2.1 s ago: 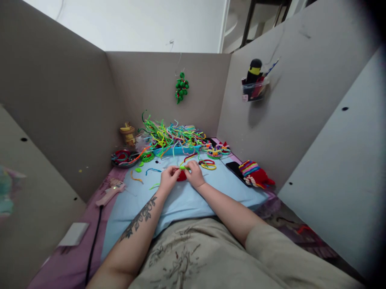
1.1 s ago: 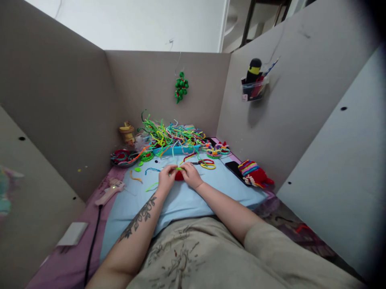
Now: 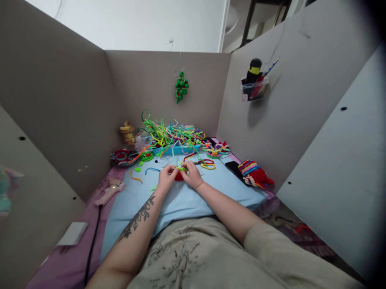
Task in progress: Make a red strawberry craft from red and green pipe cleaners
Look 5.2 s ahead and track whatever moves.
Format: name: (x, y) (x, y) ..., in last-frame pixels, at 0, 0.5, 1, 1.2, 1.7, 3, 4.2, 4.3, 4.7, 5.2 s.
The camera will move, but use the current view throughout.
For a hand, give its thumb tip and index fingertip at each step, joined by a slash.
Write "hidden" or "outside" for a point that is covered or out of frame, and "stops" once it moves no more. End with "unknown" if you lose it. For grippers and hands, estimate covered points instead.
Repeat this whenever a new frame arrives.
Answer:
left hand: (178, 170)/(178, 169) (178, 170)/(179, 167) (177, 170)/(179, 170) (179, 170)/(179, 170) (177, 170)/(178, 169) (178, 170)/(179, 170) (176, 178)/(178, 169) (176, 178)/(178, 170) (177, 171)/(180, 168) (182, 168)/(182, 166)
right hand: (182, 171)/(181, 168) (183, 169)/(180, 170) (185, 168)/(183, 168) (186, 168)/(183, 168) (182, 171)/(181, 170) (183, 171)/(182, 171) (185, 170)/(182, 171) (185, 170)/(182, 171) (186, 168)/(183, 169) (190, 165)/(188, 165)

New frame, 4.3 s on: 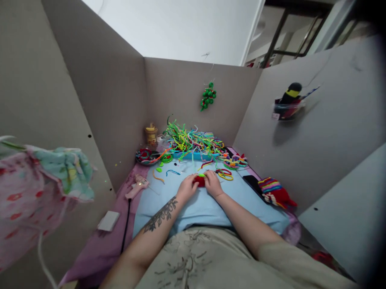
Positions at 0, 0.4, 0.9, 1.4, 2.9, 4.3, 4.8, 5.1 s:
lime green pipe cleaner coiled on a thin rod: (201, 175) (203, 173) (205, 171) (207, 175) (198, 171) (198, 166) (178, 173) (179, 175)
left hand: (197, 183)/(199, 175) (199, 176)/(202, 173) (204, 174)/(203, 172) (205, 174)/(202, 174) (195, 170)/(194, 166) (196, 168)/(193, 163) (168, 167)/(176, 172) (175, 165)/(176, 175)
right hand: (206, 176)/(203, 177) (208, 174)/(205, 175) (211, 172)/(209, 172) (209, 175)/(207, 175) (209, 174)/(206, 175) (211, 172)/(208, 171) (197, 182)/(196, 178) (198, 182)/(197, 182)

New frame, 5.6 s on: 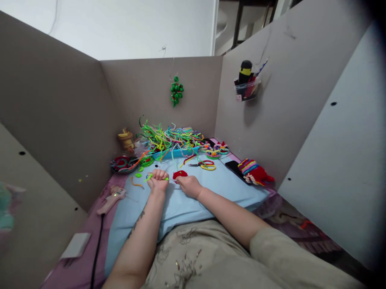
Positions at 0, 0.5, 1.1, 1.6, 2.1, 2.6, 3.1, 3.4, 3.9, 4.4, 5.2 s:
lime green pipe cleaner coiled on a thin rod: (158, 177) (167, 170) (176, 168) (181, 170) (184, 170) (182, 172) (184, 169) (185, 172) (182, 172) (184, 169) (186, 173)
left hand: (152, 168)/(154, 179) (152, 165)/(162, 168) (172, 168)/(170, 165) (180, 174)/(180, 172) (184, 175)/(183, 177) stops
right hand: (178, 183)/(177, 182) (182, 176)/(181, 176) (188, 174)/(182, 169) (186, 172)/(183, 170) (188, 172)/(185, 171) (183, 175)/(180, 171) (187, 171)/(185, 171) (189, 172)/(186, 174) (184, 173)/(180, 173) (188, 171)/(185, 171) (187, 174)/(185, 173)

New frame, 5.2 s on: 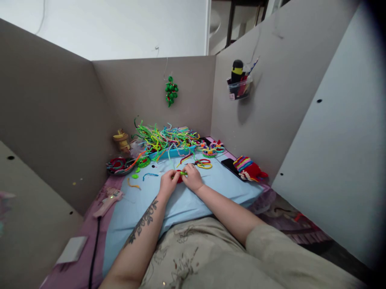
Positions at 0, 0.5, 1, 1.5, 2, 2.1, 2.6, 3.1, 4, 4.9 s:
right hand: (184, 173)/(182, 172) (184, 170)/(181, 170) (185, 170)/(182, 170) (186, 173)/(184, 174) (183, 171)/(179, 172) (184, 170)/(180, 171) (185, 171)/(182, 171) (184, 173)/(183, 174) (184, 172)/(180, 171) (222, 162)/(230, 153)

